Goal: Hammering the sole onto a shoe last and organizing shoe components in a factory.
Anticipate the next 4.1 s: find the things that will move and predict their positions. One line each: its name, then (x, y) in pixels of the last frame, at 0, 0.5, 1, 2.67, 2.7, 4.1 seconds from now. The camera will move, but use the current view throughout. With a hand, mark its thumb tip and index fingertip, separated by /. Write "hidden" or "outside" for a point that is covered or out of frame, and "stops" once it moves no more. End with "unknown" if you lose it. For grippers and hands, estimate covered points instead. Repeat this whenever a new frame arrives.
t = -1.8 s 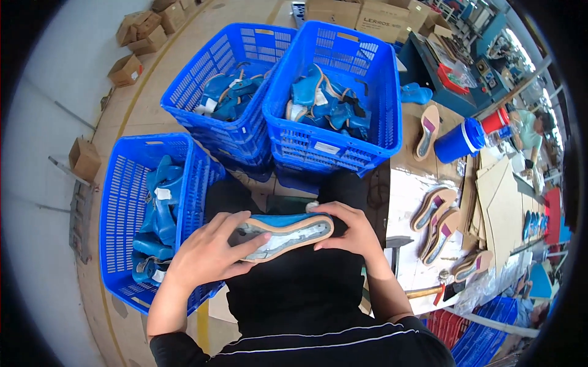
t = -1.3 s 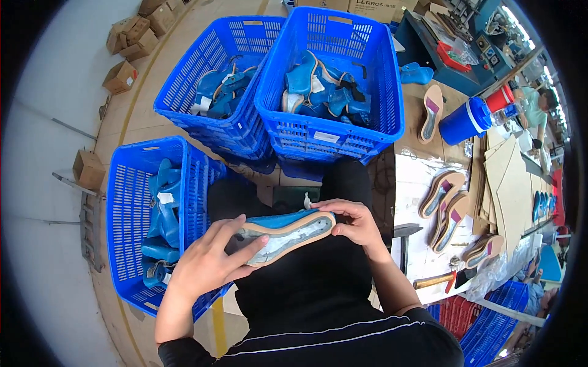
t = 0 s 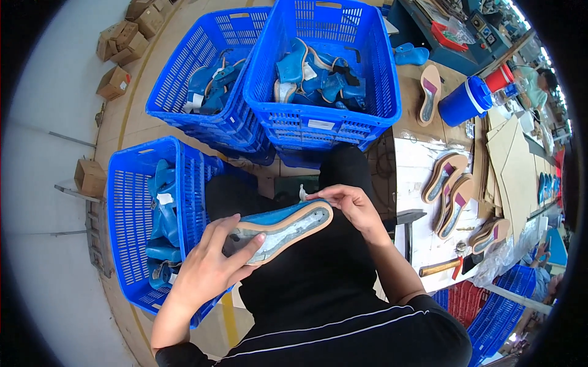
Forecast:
blue shoe last with tan sole: (278, 230) (283, 229) hidden (298, 217) (294, 219) (287, 226)
left hand: (252, 267)/(264, 239) (255, 266)/(264, 240) (256, 219)/(258, 235) (262, 255)/(255, 231) (264, 259)/(259, 233) (275, 259)/(266, 244)
right hand: (339, 207)/(317, 195) (325, 218)/(308, 196) (304, 226)/(299, 200) (322, 195)/(295, 194) (323, 195)/(297, 194) (321, 213)/(299, 195)

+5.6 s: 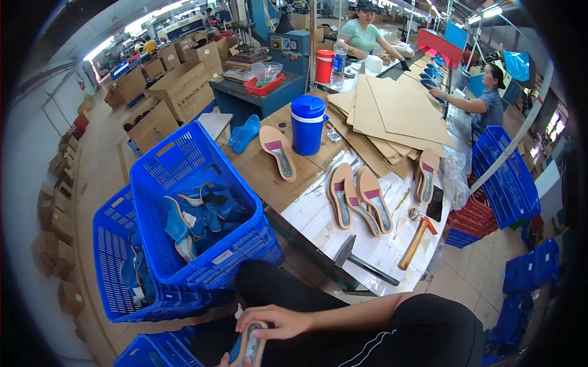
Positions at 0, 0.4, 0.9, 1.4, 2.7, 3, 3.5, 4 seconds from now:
black hammer: (358, 261) (358, 261) (358, 261) (358, 261) (335, 261) (291, 308) (338, 290) (349, 285)
left hand: outside/(248, 357) outside/(246, 359) outside/(253, 354) outside/(254, 357) (246, 366)/(240, 352) stops
right hand: (256, 337)/(240, 329) (273, 342)/(240, 329) (268, 300)/(250, 306) (267, 319)/(249, 317) (348, 301)/(347, 294) (314, 339)/(320, 330) (328, 346)/(330, 328) (326, 348)/(327, 330)

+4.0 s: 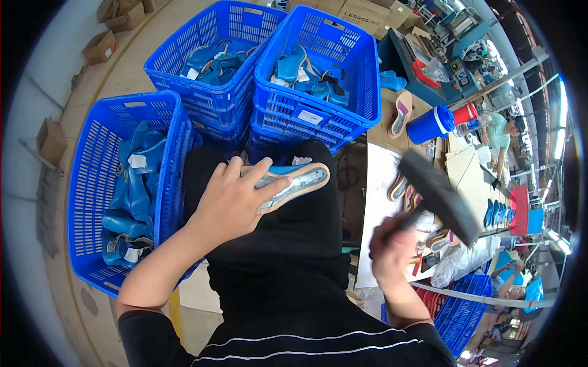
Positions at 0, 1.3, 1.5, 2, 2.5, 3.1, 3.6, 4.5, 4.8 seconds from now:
blue shoe last with tan sole: (285, 183) (240, 172) (228, 173) (217, 181) (220, 191) (214, 189) (216, 196) (304, 117) (297, 73)
black hammer: (428, 204) (375, 231) (386, 222) (390, 227) stops
left hand: (257, 203)/(285, 181) (249, 168)/(254, 140) (248, 162)/(252, 135) (241, 181)/(233, 150) (246, 195)/(230, 170) (240, 195)/(216, 178) (279, 145)/(245, 126) (303, 170)/(298, 181) (310, 172)/(296, 187)
right hand: (387, 228)/(377, 224) (367, 243)/(372, 248) (368, 221)/(373, 220) (279, 200)/(288, 174) (288, 203)/(290, 171) (288, 206)/(295, 167) (298, 197)/(272, 173) (362, 119)/(342, 110) (330, 85)/(339, 88)

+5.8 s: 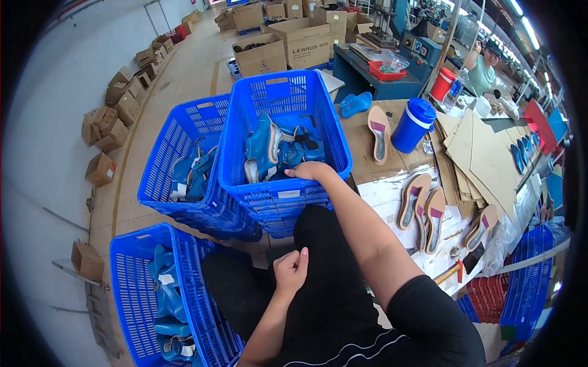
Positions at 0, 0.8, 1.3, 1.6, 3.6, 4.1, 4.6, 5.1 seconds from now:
left hand: (306, 249)/(296, 265) (308, 248)/(298, 263) (308, 248)/(298, 264) (308, 248)/(299, 264) (315, 237)/(312, 247) (316, 241)/(313, 251) (306, 255)/(306, 253) (146, 315)/(143, 317)

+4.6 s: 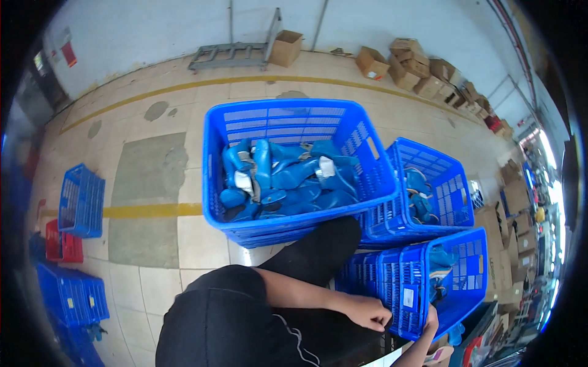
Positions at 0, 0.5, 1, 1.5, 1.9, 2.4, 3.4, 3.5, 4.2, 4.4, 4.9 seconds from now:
blue shoe last with white strap: hidden hidden (275, 129) (362, 260) (367, 280) (351, 289) (354, 279) (354, 279) (354, 265) (305, 163) (272, 159)
left hand: (383, 329)/(380, 326) (283, 135)/(275, 128) (286, 146)/(288, 117) (406, 229)/(427, 242) (397, 284)/(418, 262) (358, 298)/(393, 281) (382, 288)/(396, 268) (378, 290)/(396, 267) (366, 271)/(393, 243) (332, 169)/(337, 134) (293, 170)/(295, 154)
right hand: (425, 298)/(415, 301) (421, 282)/(411, 284) (422, 288)/(414, 294) (423, 288)/(413, 294) (425, 288)/(417, 291) (425, 287)/(418, 290) (423, 288)/(417, 289) (423, 287)/(417, 289) (424, 293)/(415, 296) (425, 293)/(416, 294) (429, 294)/(417, 295)

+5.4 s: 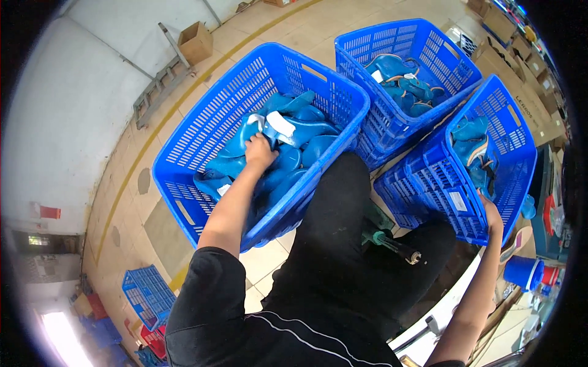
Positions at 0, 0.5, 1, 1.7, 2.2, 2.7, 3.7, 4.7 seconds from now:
blue shoe last with patterned strap: (272, 136) (225, 118) (204, 116) (318, 143) (419, 253) (426, 274) (380, 244) hidden
tan sole with purple patch: (465, 320) (465, 320) (465, 320) (465, 320) (465, 320) (465, 320) (409, 258) (424, 226)
left hand: (273, 153)/(257, 139) (210, 116)/(239, 104) (186, 124)/(223, 96) (281, 164)/(308, 127) (385, 261)/(429, 235) (399, 270)/(438, 254) (351, 218)/(374, 197) (397, 211)/(396, 214)
right hand: (478, 189)/(471, 192) (480, 192)/(474, 193) (475, 189)/(467, 192) (471, 183)/(466, 185) (471, 182)/(468, 184) (479, 278)/(486, 277) (454, 299)/(451, 289) (432, 271)/(453, 248)

